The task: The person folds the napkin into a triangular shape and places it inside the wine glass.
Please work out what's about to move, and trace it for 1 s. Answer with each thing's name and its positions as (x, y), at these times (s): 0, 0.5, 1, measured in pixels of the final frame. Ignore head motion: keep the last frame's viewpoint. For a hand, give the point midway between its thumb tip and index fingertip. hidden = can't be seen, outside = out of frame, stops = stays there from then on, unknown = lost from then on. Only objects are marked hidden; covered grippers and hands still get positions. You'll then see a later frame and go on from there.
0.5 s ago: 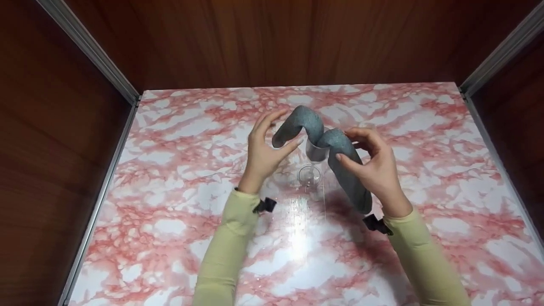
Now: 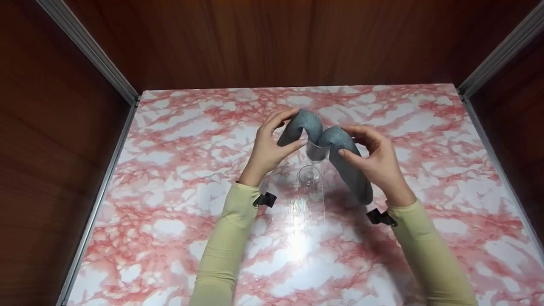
right hand: (346, 137) (348, 124) unknown

